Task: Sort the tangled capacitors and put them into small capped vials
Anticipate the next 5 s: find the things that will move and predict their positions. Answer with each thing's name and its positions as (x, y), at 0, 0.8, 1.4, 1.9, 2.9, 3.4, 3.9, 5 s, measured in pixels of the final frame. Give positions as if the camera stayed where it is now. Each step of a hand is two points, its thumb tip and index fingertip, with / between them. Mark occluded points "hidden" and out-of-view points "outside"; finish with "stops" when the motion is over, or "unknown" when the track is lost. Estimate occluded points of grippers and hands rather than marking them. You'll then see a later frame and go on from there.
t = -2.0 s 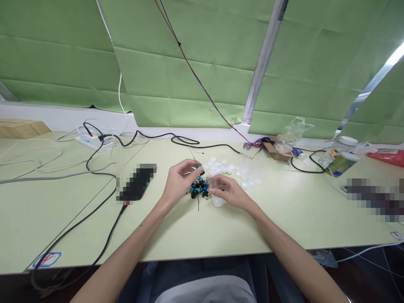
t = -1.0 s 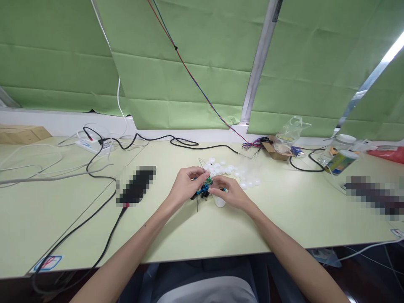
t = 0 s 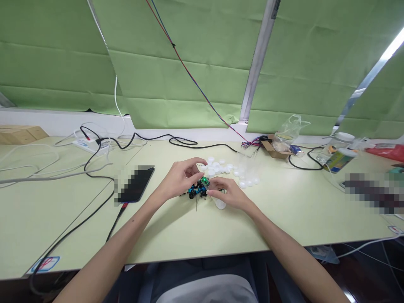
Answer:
bunch of green and blue capacitors: (205, 181) (207, 182) (207, 185) (209, 187) (211, 186) (212, 186) stops
left hand: (205, 174)/(207, 167) (206, 175)/(208, 168) (205, 178)/(208, 172) (205, 179)/(210, 179) (208, 180)/(205, 182) (208, 182)/(207, 186) (210, 181)/(209, 185) (213, 170)/(214, 178)
right hand: (208, 193)/(205, 186) (208, 193)/(205, 185) (208, 194)/(205, 186) (208, 195)/(206, 187) (208, 194)/(206, 183) (208, 194)/(207, 182) (209, 193)/(207, 182) (226, 169)/(221, 170)

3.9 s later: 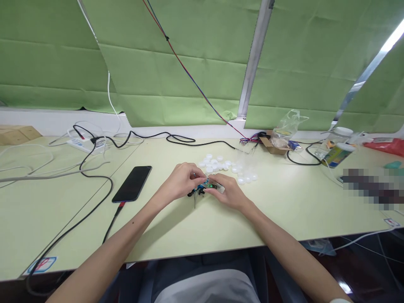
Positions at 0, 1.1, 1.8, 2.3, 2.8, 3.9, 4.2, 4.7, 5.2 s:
thin metal pin: hidden hidden hidden hidden (221, 167) (216, 173) (214, 174) (213, 174) hidden
left hand: (207, 179)/(206, 183) (210, 168)/(210, 176) (216, 176)/(216, 172) (215, 179)/(214, 169) (214, 180)/(214, 173) (214, 182)/(217, 173) (214, 182)/(217, 175) (213, 180)/(218, 176) (212, 176)/(215, 178)
right hand: (206, 191)/(204, 179) (223, 167)/(218, 167) (231, 181)/(225, 179) (236, 180)/(227, 177) (229, 162)/(231, 170) (219, 168)/(219, 173) (219, 169)/(219, 174) (216, 169)/(218, 173) (209, 192)/(213, 162)

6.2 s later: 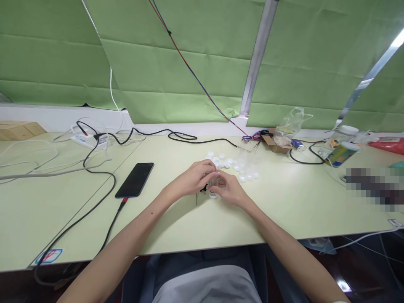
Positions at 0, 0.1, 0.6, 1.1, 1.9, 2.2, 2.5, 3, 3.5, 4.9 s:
clear plastic vial: (213, 186) (213, 186) (212, 187) (210, 183) (203, 189) (201, 188) (197, 176) (198, 174) (202, 174) (201, 176)
bunch of green and blue capacitors: hidden hidden hidden (210, 184) (204, 191) (202, 190) (199, 185) (194, 178) stops
left hand: (217, 172)/(217, 182) (217, 172)/(218, 182) (218, 177)/(215, 170) (211, 170)/(207, 167) (212, 173)/(210, 171) (210, 171)/(209, 169) (206, 168)/(205, 166) (208, 174)/(208, 167) (207, 180)/(212, 166) (204, 180)/(210, 165)
right hand: (210, 187)/(209, 180) (210, 188)/(209, 180) (208, 186)/(212, 178) (219, 172)/(216, 170) (218, 167)/(216, 162) (216, 165)/(215, 159) (214, 169)/(211, 163) stops

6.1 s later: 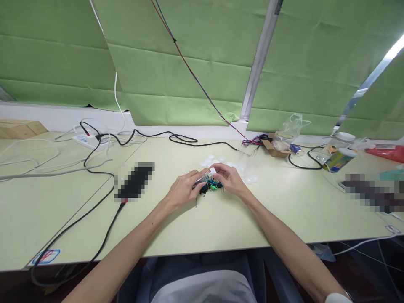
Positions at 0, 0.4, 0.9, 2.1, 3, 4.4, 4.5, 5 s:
clear plastic vial: (201, 179) (202, 179) (201, 173) (194, 155) (195, 153) stops
white vial cap: (213, 172) (212, 171) (212, 163) (193, 143) stops
bunch of green and blue capacitors: hidden hidden (195, 180) (193, 159) stops
left hand: (204, 182)/(210, 170) (203, 182)/(209, 170) (209, 177)/(208, 165) (213, 190)/(210, 196) (214, 192)/(210, 200) (200, 178)/(201, 183) stops
right hand: (213, 175)/(210, 169) (213, 175)/(210, 169) (218, 165)/(213, 157) (191, 149)/(191, 141) (193, 151)/(197, 135) (215, 178)/(212, 177) (214, 178)/(213, 178) (215, 175)/(214, 176)

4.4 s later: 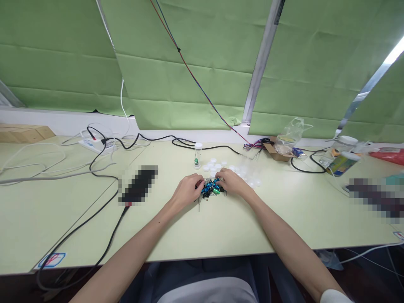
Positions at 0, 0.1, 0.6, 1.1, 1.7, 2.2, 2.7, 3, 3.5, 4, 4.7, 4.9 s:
blue capacitor with long leads: (217, 179) (217, 179) (216, 177) (208, 177) (206, 176) (201, 174) (201, 174) stops
left hand: (204, 181)/(204, 186) (204, 181)/(204, 186) (205, 181)/(204, 186) (207, 175)/(208, 177) (207, 174)/(207, 177) (203, 169)/(201, 173) (203, 169)/(200, 173) (204, 170)/(201, 174) stops
right hand: (218, 182)/(215, 181) (217, 182)/(216, 181) (218, 178)/(217, 179) (209, 178)/(208, 179) (207, 179)/(208, 180) (212, 174)/(209, 173) (212, 177)/(209, 178) (208, 178)/(207, 179) (208, 178)/(208, 179) (209, 176)/(210, 177) (211, 170)/(213, 172) (214, 167)/(217, 169)

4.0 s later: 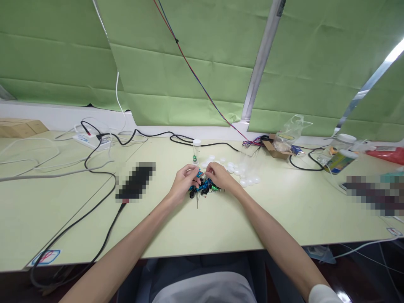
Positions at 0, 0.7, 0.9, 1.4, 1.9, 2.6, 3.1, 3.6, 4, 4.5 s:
blue capacitor with long leads: (199, 173) (199, 174) (200, 174) (202, 175) (205, 178) (207, 177) (207, 179) (207, 179) stops
thin metal pin: (206, 173) (209, 171) (213, 169) (215, 167) (216, 168) (215, 168) (213, 168) (213, 169) (213, 170) (211, 172)
left hand: (203, 167)/(200, 172) (202, 167)/(200, 171) (203, 166)/(201, 171) (204, 169)/(206, 175) (207, 174)/(209, 177) (209, 175)/(210, 178) (209, 175)/(209, 179) (208, 175)/(208, 176) (211, 177)/(210, 178) (212, 176)/(211, 183)
right hand: (207, 173)/(208, 174) (209, 167)/(211, 169) (212, 164)/(215, 166) (215, 163)/(217, 164) (219, 159)/(220, 163) (219, 159)/(220, 162) (218, 160)/(219, 163) (218, 160)/(218, 163) (217, 162)/(217, 164) (215, 163)/(214, 165)

